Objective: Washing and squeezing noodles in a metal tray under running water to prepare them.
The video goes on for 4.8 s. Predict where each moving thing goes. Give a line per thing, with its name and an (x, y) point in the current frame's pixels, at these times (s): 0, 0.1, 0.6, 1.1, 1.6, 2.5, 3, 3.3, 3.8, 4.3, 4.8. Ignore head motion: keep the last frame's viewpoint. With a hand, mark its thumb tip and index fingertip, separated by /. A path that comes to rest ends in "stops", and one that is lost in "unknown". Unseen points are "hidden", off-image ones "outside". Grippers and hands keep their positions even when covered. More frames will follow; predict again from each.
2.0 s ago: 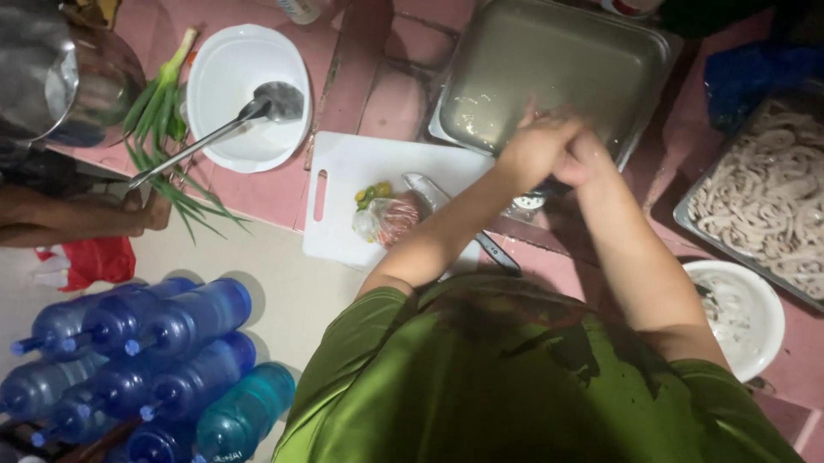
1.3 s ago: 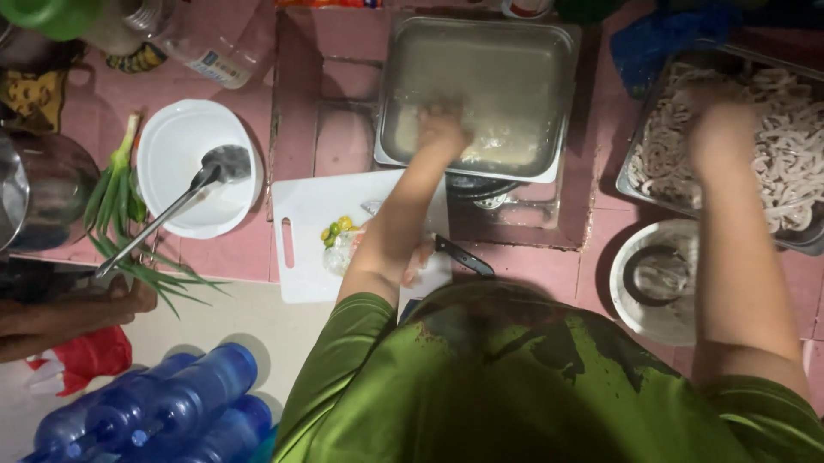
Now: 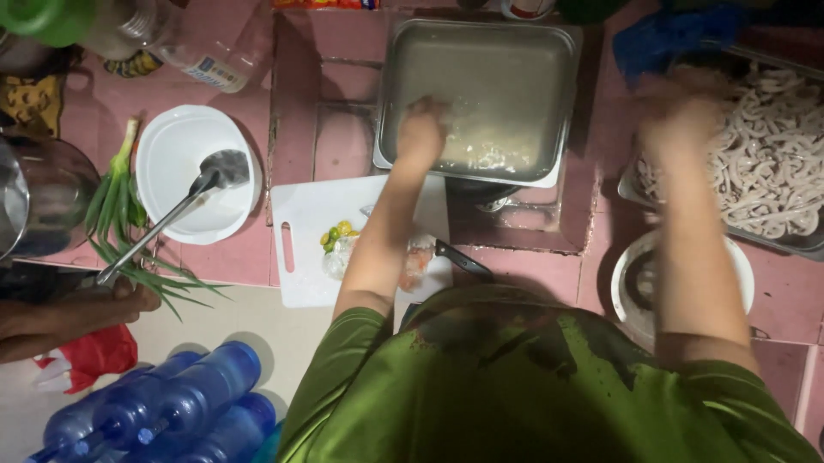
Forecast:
left hand: (440, 123)/(447, 110) (442, 135)/(450, 117) (433, 131)/(436, 127) (432, 136)/(431, 124) (435, 132)/(435, 128) (456, 137)/(460, 131) (446, 118)/(455, 101) (476, 144)/(483, 136) (510, 118)/(519, 106) (457, 139)/(460, 141) (390, 100)/(400, 106)
right hand: (655, 108)/(645, 90) (731, 101)/(739, 85) (643, 89)/(639, 81) (491, 90)/(488, 74) (486, 124)/(478, 123) (502, 129)/(495, 123) (550, 138)/(540, 136) (724, 128)/(718, 129) (541, 97)/(532, 75) (499, 131)/(489, 124) (503, 88)/(498, 87)

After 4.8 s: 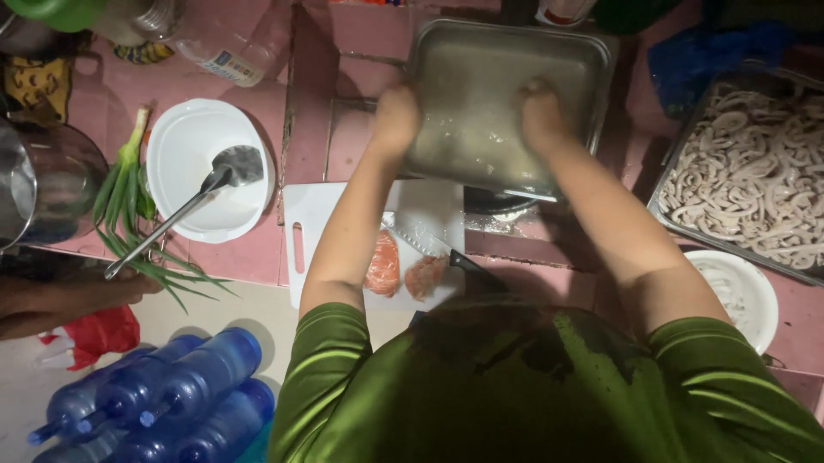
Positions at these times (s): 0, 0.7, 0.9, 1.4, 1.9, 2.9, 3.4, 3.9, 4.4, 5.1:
rectangular steel washing tray: (505, 108) (503, 112) (503, 112) (503, 112) (503, 112) (497, 98) (486, 110) (488, 110) (516, 116) (534, 156)
left hand: (405, 103)/(415, 108) (461, 96)/(464, 106) (486, 94)/(493, 99) (516, 120)/(526, 96) (499, 165)/(511, 145) (406, 107)/(389, 98) (398, 120)/(379, 105) (410, 117)/(387, 102) (432, 132)/(408, 113) (483, 212)/(463, 188)
right hand: (523, 96)/(518, 94) (500, 154)/(488, 151) (540, 119)/(530, 115) (689, 111)/(687, 98) (652, 152)/(650, 135) (600, 138)/(593, 134) (591, 143)/(598, 141) (574, 163)/(586, 152) (606, 155)/(591, 146) (576, 180)/(563, 189)

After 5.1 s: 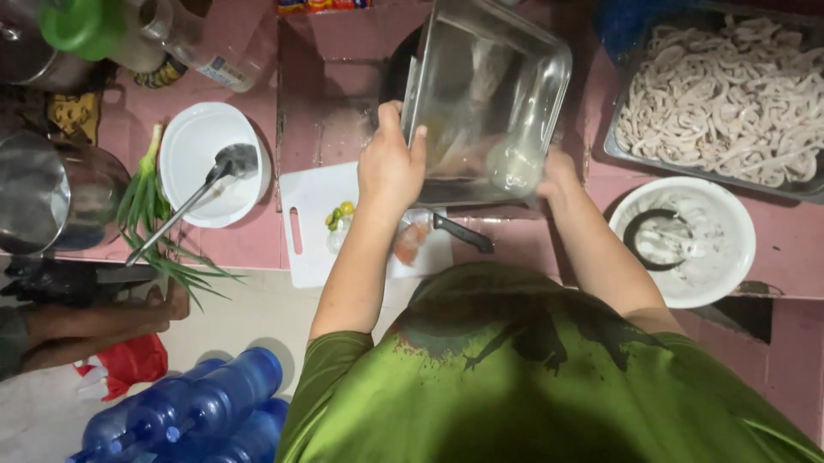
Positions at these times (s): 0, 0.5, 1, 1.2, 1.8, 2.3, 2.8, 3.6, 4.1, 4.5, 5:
rectangular steel washing tray: (485, 103) (554, 129) (578, 170) (519, 105) (473, 75) (471, 73) (470, 74) (471, 72) (471, 72) (465, 69) (465, 68)
left hand: (422, 131)/(403, 112) (500, 198)/(494, 155) (497, 227)/(501, 184) (431, 160)/(418, 127) (394, 35)/(376, 11) (425, 10)/outside (401, 29)/outside (401, 52)/(373, 27) outside (457, 67)/(423, 38) (498, 92)/(491, 74)
right hand: (541, 134)/(533, 148) (553, 131)/(545, 140) (563, 109)/(558, 114) (585, 97)/(579, 99) (541, 83)/(556, 69) (534, 86)/(553, 76) (533, 86)/(550, 76) (531, 83)/(551, 77) (536, 88)/(546, 78) (533, 79)/(550, 72) (525, 80)/(541, 76)

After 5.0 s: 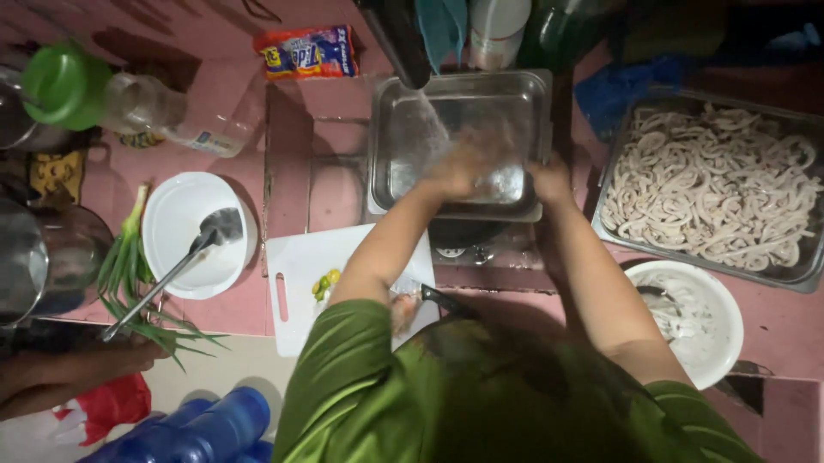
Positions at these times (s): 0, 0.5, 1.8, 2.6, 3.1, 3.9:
rectangular steel washing tray: (460, 144) (467, 144) (516, 216) (502, 283) (441, 185) (446, 167)
left hand: (493, 168)/(486, 148) (381, 166)/(366, 153) (451, 388)/(457, 388) (396, 377)/(395, 382) (364, 223)/(344, 189) (430, 165)/(400, 124)
right hand: (520, 162)/(536, 155) (543, 149)/(553, 157) (519, 222)/(517, 221) (655, 201)/(655, 181) (522, 209)/(540, 169) outside

